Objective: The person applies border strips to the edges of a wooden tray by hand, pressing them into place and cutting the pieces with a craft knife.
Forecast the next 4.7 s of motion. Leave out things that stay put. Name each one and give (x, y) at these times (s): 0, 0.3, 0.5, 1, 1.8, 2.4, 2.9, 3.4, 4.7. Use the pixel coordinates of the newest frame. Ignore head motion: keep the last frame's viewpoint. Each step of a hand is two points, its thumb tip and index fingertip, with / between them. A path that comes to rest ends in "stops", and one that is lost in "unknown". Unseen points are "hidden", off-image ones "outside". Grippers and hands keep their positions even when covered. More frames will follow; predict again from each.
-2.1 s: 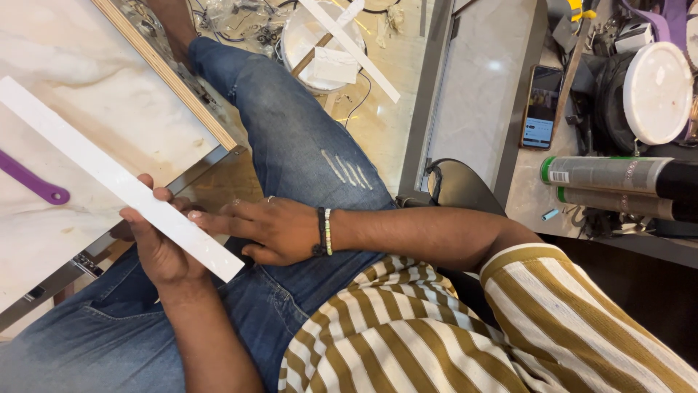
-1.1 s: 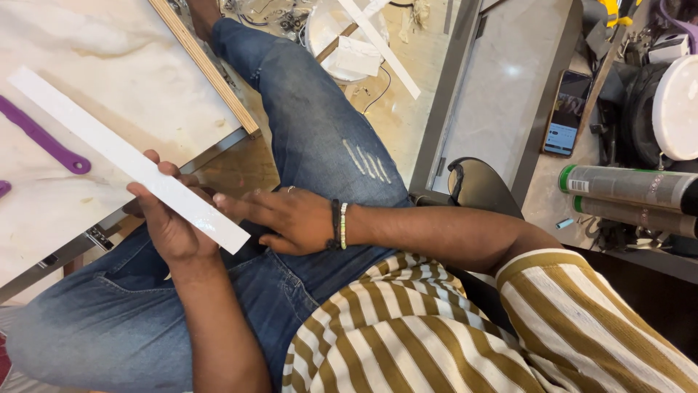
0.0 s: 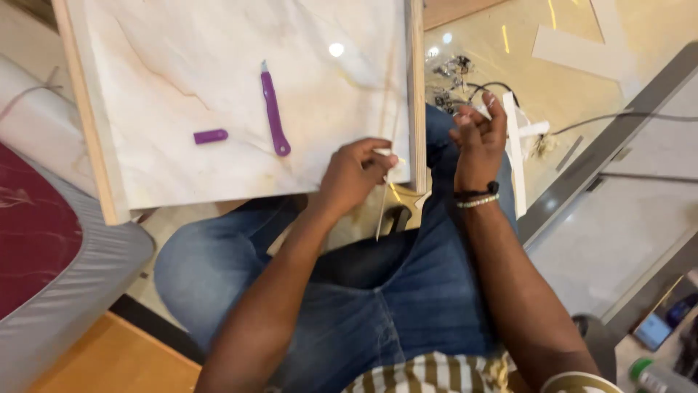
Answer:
white laminate border strip: (387, 136) (402, 104) (406, 100) (410, 101) (426, 81) (425, 80) (411, 73) (409, 66) (420, 51)
left hand: (391, 163)/(388, 149) (408, 142)/(402, 134) (411, 132)/(405, 126) (419, 132)/(410, 126) (431, 118)/(410, 111) (429, 117)/(409, 112) (421, 113)/(397, 106) (419, 111)/(397, 107) (423, 111)/(406, 106)
right hand: (466, 120)/(488, 96) (465, 14)/outside (466, 7)/outside (442, 33)/(445, 16) (435, 26)/outside (436, 29)/outside unknown

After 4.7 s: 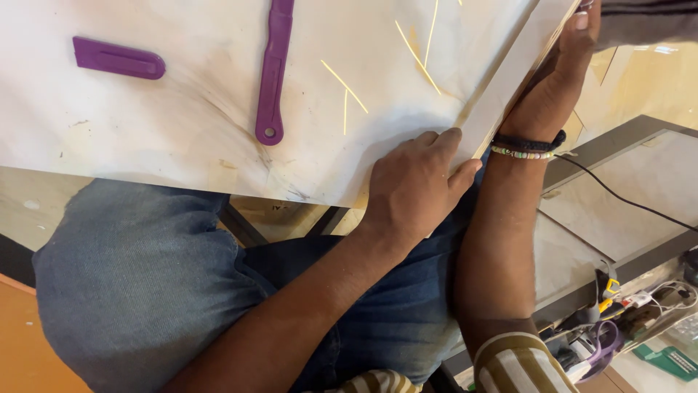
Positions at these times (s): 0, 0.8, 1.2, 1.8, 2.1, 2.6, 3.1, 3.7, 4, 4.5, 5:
white laminate border strip: (513, 74) (499, 76) (510, 69) (512, 74) (524, 74) (529, 81) (492, 83) (490, 105) (483, 97) (485, 68) (477, 66)
left hand: (477, 164)/(453, 141) (466, 164)/(459, 138) (462, 172)/(459, 140) (450, 174)/(459, 140) (448, 183)/(458, 160) (444, 183)/(452, 159) (451, 189)/(457, 150) (463, 185)/(473, 149) (469, 178)/(464, 150) (426, 222)/(421, 186) (412, 181)/(383, 147)
right hand: (586, 25)/outside (564, 27)/outside (571, 30)/outside (580, 23)/outside outside outside outside outside outside (447, 127)/(491, 97) (445, 128)/(474, 117)

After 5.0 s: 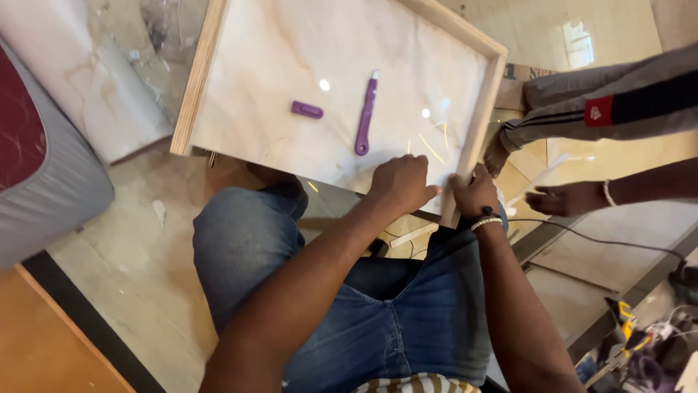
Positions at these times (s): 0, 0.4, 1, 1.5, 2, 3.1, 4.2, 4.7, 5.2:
white laminate border strip: (471, 140) (482, 145) (483, 145) (483, 150) (474, 151) (471, 139) (470, 143) (468, 152) (471, 143)
left hand: (441, 192)/(420, 174) (442, 185)/(420, 168) (437, 181)/(416, 166) (437, 183)/(415, 170) (436, 178)/(415, 164) (436, 259)/(445, 216) (451, 264)/(446, 193) (462, 249)/(452, 185) (483, 186)/(465, 136)
right hand: (453, 176)/(471, 172) (490, 132)/(499, 120) (501, 96)/(526, 86) (508, 81)/(514, 85) (493, 85)/(510, 86) (452, 164)/(444, 161) (469, 164)/(455, 158) (481, 144)/(459, 141) (475, 141)/(448, 129)

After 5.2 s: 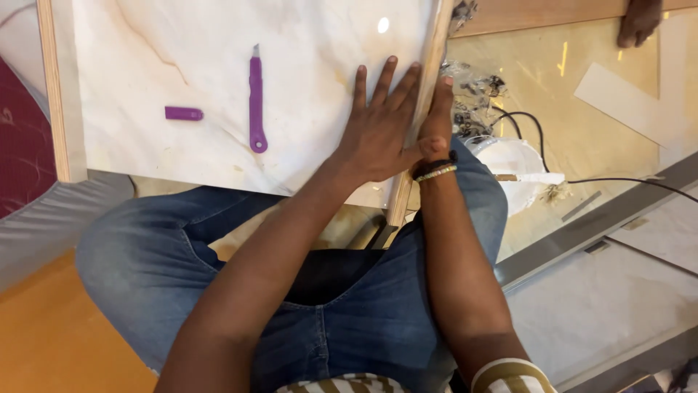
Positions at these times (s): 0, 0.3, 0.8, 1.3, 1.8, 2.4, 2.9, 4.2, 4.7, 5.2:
white laminate border strip: (417, 93) (416, 97) (416, 115) hidden hidden (412, 104) hidden (424, 173) (437, 179) (439, 174)
left hand: (439, 151)/(415, 82) (432, 178)/(403, 116) (445, 156)/(418, 90) (403, 105)/(401, 75) (449, 168)/(430, 121) (466, 105)/(444, 86) (444, 106)/(430, 76) (412, 284)/(408, 225) (414, 312)/(418, 256) (428, 323)/(411, 252)
right hand: (451, 82)/(420, 74) (442, 76)/(423, 71) (440, 96)/(423, 84) (389, 109)/(408, 86) (411, 109)/(432, 92) (415, 110)/(433, 94) (414, 112)/(433, 95) (423, 122)/(420, 128) unknown

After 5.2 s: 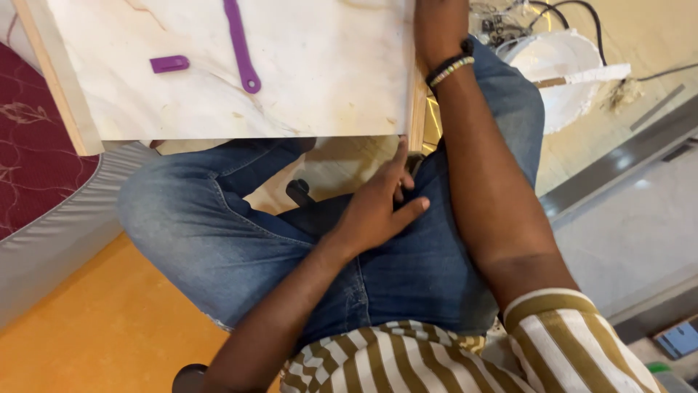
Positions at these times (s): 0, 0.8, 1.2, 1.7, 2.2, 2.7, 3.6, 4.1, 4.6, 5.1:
white laminate border strip: (411, 38) (406, 49) (410, 38) (420, 9) (424, 3) (417, 11) outside (429, 5) (406, 2) (406, 2)
left hand: (425, 204)/(400, 138) (418, 128)/(399, 86) (444, 132)/(403, 65) (447, 67)/(408, 7) outside outside (423, 159)/(411, 105) (415, 158)/(404, 110) (176, 33)/(173, 12) (106, 26)/(133, 27)
right hand: outside outside outside/(428, 1) outside outside outside (433, 52)/(456, 7) (438, 46)/(465, 32) (458, 73)/(490, 75) (496, 47)/(494, 65)

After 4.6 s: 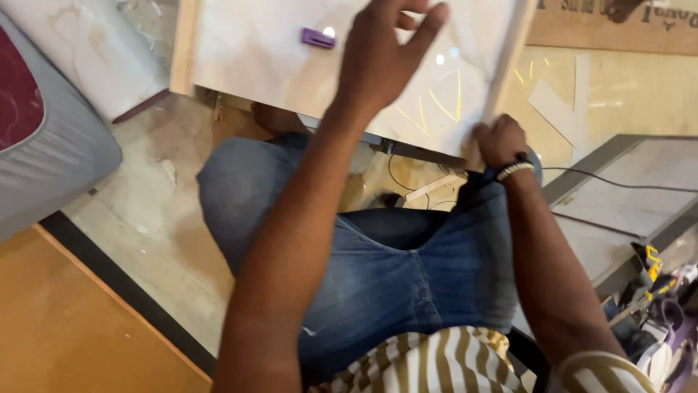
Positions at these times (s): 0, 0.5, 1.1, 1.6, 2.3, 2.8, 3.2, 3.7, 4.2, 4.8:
purple craft knife: (397, 36) (397, 36) (397, 36) (397, 36) (397, 36) (397, 36) (397, 36) (397, 36) (397, 36) (394, 71)
purple knife cap: (317, 38) (317, 38) (317, 38) (317, 38) (317, 38) (317, 38) (317, 38) (317, 38) (317, 38) (337, 71)
left hand: (442, 15)/(423, 3) outside outside/(388, 13) unknown
right hand: (480, 125)/(495, 133) (518, 112)/(508, 124) (512, 122)/(508, 135) (439, 120)/(475, 94) (423, 89)/(460, 63) (419, 88)/(451, 60) (414, 102)/(447, 67) (431, 13)/outside outside (407, 88)/(414, 74)

